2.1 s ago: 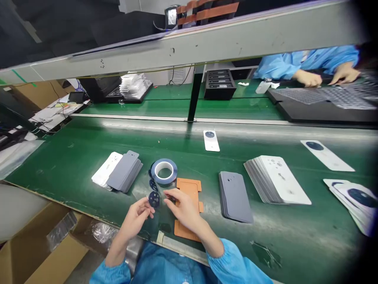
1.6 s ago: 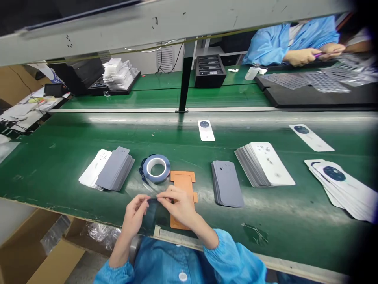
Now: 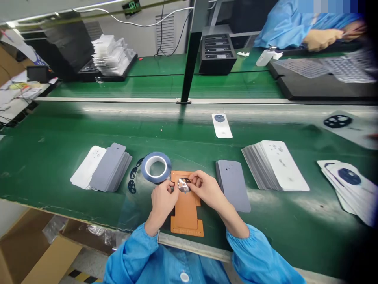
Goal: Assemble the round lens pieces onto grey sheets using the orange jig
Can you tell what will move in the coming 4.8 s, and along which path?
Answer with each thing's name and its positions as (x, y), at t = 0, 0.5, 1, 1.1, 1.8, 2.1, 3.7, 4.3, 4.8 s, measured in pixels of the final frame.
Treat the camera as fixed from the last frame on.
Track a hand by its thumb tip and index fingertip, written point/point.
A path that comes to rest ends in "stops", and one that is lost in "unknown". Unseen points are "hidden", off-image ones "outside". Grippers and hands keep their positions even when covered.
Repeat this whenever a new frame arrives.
grey and white phone back sheet: (234, 185) (234, 185) (234, 185) (234, 185) (234, 186) (213, 197) hidden hidden (187, 199)

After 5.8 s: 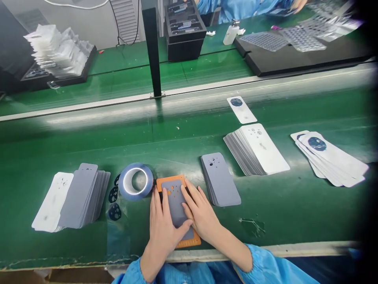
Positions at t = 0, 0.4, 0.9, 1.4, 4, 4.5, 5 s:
round black lens piece: hidden hidden hidden (160, 204) hidden (202, 230) (190, 230)
grey and white phone back sheet: (177, 207) (176, 207) (176, 210) (161, 225) hidden (197, 260) (190, 258)
left hand: (187, 216)/(164, 189) (188, 219)/(163, 191) (176, 209)/(162, 193) (157, 217)/(164, 208) unknown
right hand: (186, 202)/(183, 187) (186, 202)/(183, 186) (188, 204)/(183, 190) (175, 241)/(162, 229) unknown

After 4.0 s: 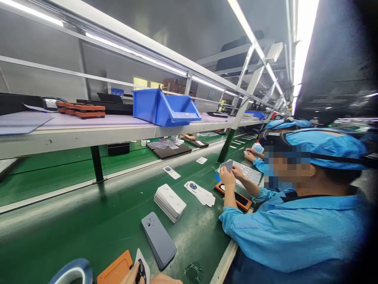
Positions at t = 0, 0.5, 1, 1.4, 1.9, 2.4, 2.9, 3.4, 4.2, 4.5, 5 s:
round black lens piece: hidden outside outside outside (146, 264) (125, 278) outside (115, 274) (116, 274) (113, 276) (114, 278)

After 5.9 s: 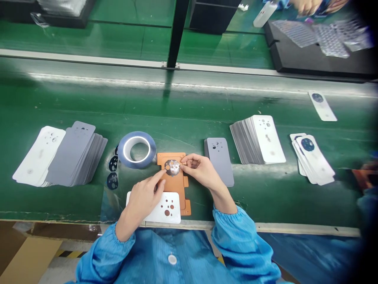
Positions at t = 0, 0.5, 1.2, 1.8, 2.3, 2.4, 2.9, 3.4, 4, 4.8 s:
round black lens piece: (172, 167) (172, 167) (171, 174) (171, 174) hidden hidden hidden hidden (156, 167) (185, 109)
grey and white phone back sheet: (158, 208) (158, 208) (162, 199) (163, 201) (173, 184) (173, 184) (173, 181) (170, 180) (158, 185) (188, 124)
left hand: (161, 182)/(164, 171) (159, 182)/(165, 171) (151, 175)/(153, 173) (172, 202)/(180, 207) (178, 220)/(172, 191) (176, 218)/(173, 191) (173, 212)/(175, 192) (172, 211)/(175, 192) (156, 187)/(152, 170) (112, 206)/(134, 183)
right hand: (179, 166)/(182, 164) (175, 158)/(183, 162) (174, 219)/(169, 196) (176, 193)/(168, 176) (180, 174)/(168, 164) (179, 173)/(168, 164) (175, 170)/(169, 159) (171, 178)/(164, 165) (177, 204)/(170, 187) (191, 129)/(190, 125)

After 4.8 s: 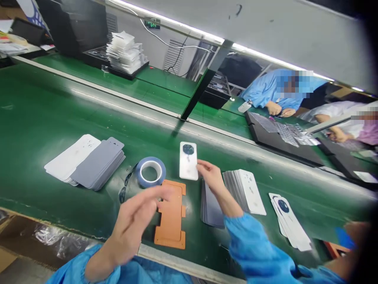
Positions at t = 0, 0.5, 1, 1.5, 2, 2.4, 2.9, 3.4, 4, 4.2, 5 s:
round black lens piece: (188, 149) (193, 140) (208, 141) stops
round black lens piece: (122, 195) (121, 191) (119, 188) (131, 198) (170, 200) (173, 193) stops
grey and white phone back sheet: (188, 161) (193, 147) (208, 148) stops
clear film strip with lens pieces: (120, 204) (120, 204) (115, 194) (128, 204) (123, 191) stops
right hand: (196, 166)/(194, 162) (194, 153)/(196, 150) (162, 200)/(160, 199) (138, 196)/(134, 193) (176, 204)/(175, 203) (182, 198)/(181, 192) (182, 197)/(182, 192) (182, 196)/(182, 192) (181, 194)/(185, 193) (180, 194)/(185, 194) (186, 194)/(188, 195)

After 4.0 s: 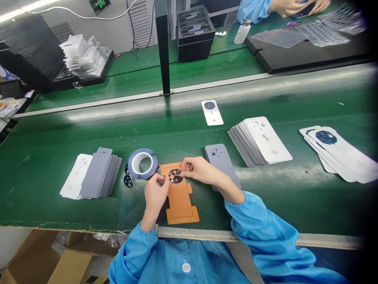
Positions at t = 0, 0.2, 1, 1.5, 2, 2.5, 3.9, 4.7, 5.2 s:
grey and white phone back sheet: (223, 164) (223, 164) (223, 164) (223, 164) (223, 164) (223, 164) (181, 194) (183, 193) (178, 193)
left hand: (168, 178)/(165, 183) (167, 179)/(165, 183) (166, 180)/(165, 184) (165, 180)/(164, 184) (164, 184)/(165, 187) (164, 186)/(165, 189) (171, 211)/(162, 192) (179, 205)/(178, 197) (172, 202)/(166, 186)
right hand: (180, 175)/(184, 172) (179, 176)/(184, 173) (184, 173)/(188, 173) (180, 173)/(184, 174) (181, 175)/(184, 175) (191, 173)/(190, 173) (173, 179)/(175, 175) (185, 191)/(173, 181) (185, 207)/(178, 195)

